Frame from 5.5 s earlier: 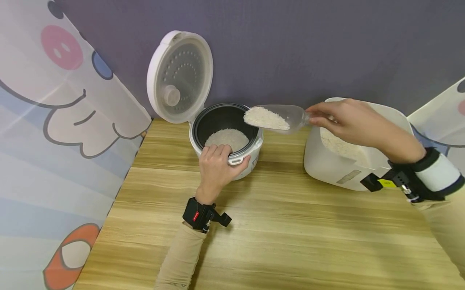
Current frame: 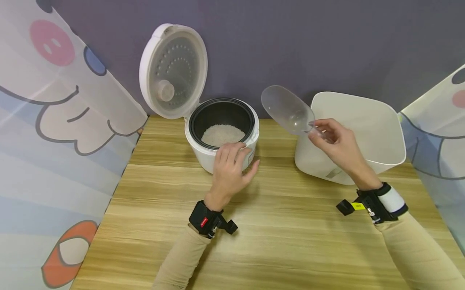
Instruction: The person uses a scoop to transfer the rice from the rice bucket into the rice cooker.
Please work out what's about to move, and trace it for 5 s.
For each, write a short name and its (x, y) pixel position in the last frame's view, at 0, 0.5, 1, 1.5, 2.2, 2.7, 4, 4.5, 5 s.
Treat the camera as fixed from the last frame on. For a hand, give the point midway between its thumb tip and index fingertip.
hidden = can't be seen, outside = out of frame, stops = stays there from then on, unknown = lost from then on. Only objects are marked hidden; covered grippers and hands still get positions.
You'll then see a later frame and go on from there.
clear plastic scoop: (291, 113) (278, 117) (264, 123) (274, 115) (321, 113) (321, 120) (327, 153) (314, 159) (304, 160)
white rice bucket: (348, 139) (338, 138) (328, 140) (325, 141) (321, 143) (315, 143) (313, 142) stops
left hand: (253, 156) (263, 160) (268, 162) (274, 159) (295, 162) (287, 167) stops
right hand: (314, 130) (301, 133) (289, 139) (297, 132) (346, 126) (347, 118) (345, 139) (331, 162) (320, 164)

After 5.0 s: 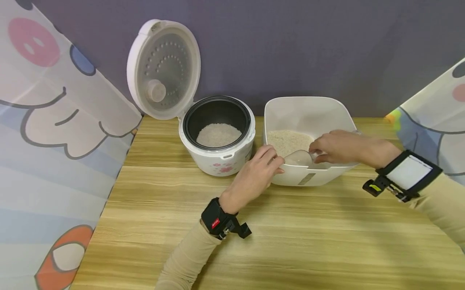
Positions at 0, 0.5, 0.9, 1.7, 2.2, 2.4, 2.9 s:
clear plastic scoop: (302, 159) (297, 154) (299, 150) (301, 142) (305, 133) (306, 129) (295, 114)
right hand: (319, 163) (312, 156) (318, 151) (326, 141) (336, 134) (338, 130) (326, 112)

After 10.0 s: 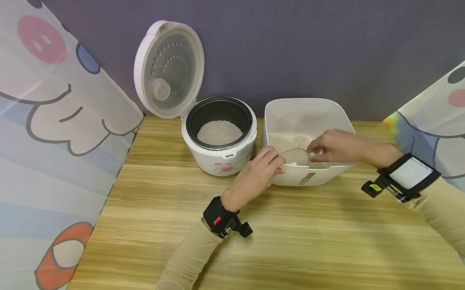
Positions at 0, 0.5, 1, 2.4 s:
clear plastic scoop: (297, 156) (297, 149) (297, 139) (302, 115)
right hand: (312, 160) (314, 150) (318, 142) (334, 116)

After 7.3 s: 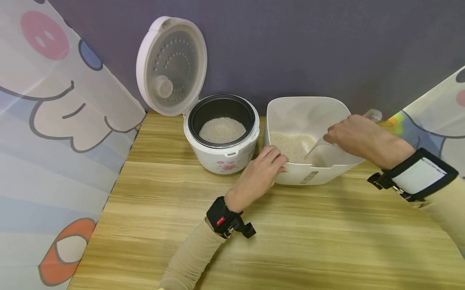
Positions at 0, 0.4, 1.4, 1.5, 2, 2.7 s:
clear plastic scoop: (323, 150) (325, 158) (303, 159) (301, 158) (299, 153) (302, 143)
right hand: (346, 138) (352, 152) (317, 166) (315, 165) (315, 157) (326, 146)

